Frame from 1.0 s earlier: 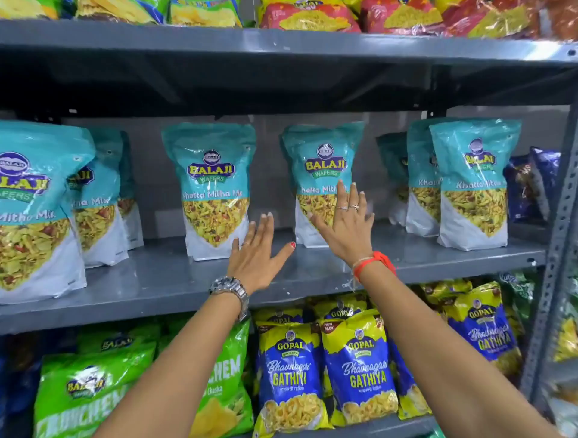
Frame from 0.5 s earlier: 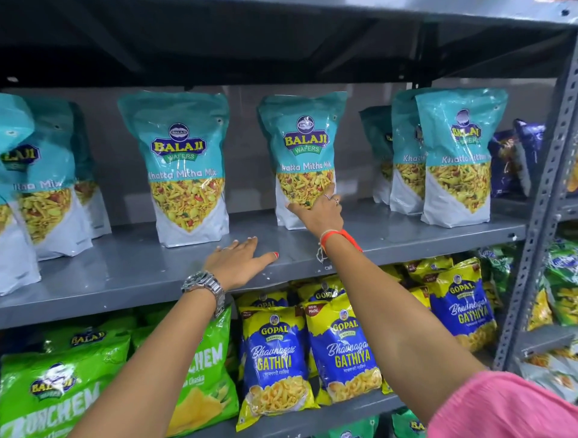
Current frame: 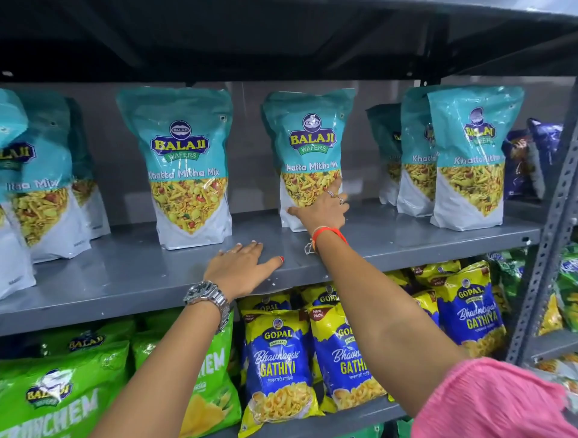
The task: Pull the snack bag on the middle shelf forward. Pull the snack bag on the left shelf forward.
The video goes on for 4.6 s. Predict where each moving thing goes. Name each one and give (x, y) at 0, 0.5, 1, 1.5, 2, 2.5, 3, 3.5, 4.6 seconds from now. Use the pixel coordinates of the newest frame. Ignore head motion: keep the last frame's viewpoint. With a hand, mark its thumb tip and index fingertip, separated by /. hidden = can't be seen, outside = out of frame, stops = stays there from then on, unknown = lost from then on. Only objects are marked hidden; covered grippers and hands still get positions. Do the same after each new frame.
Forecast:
teal Balaji Khatta Mitha snack bag: (312, 160) (317, 162) (328, 165) (332, 167) (250, 180) stops
teal Balaji Khatta Mitha snack bag: (184, 169) (184, 169) (184, 169) (184, 169) (184, 169) (181, 167) (182, 167) (170, 171) (153, 180)
left hand: (282, 258)/(263, 239) (282, 258)/(262, 241) (280, 259)/(259, 242) (279, 258)/(258, 243) (151, 277)/(138, 269) (131, 278)/(117, 263) stops
right hand: (287, 207)/(341, 179) (296, 214)/(348, 182) (303, 224)/(363, 187) (305, 226)/(369, 187) (200, 206)/(246, 157) (150, 221)/(219, 176) (154, 226)/(220, 183) (141, 240)/(221, 190) (113, 250)/(213, 192)

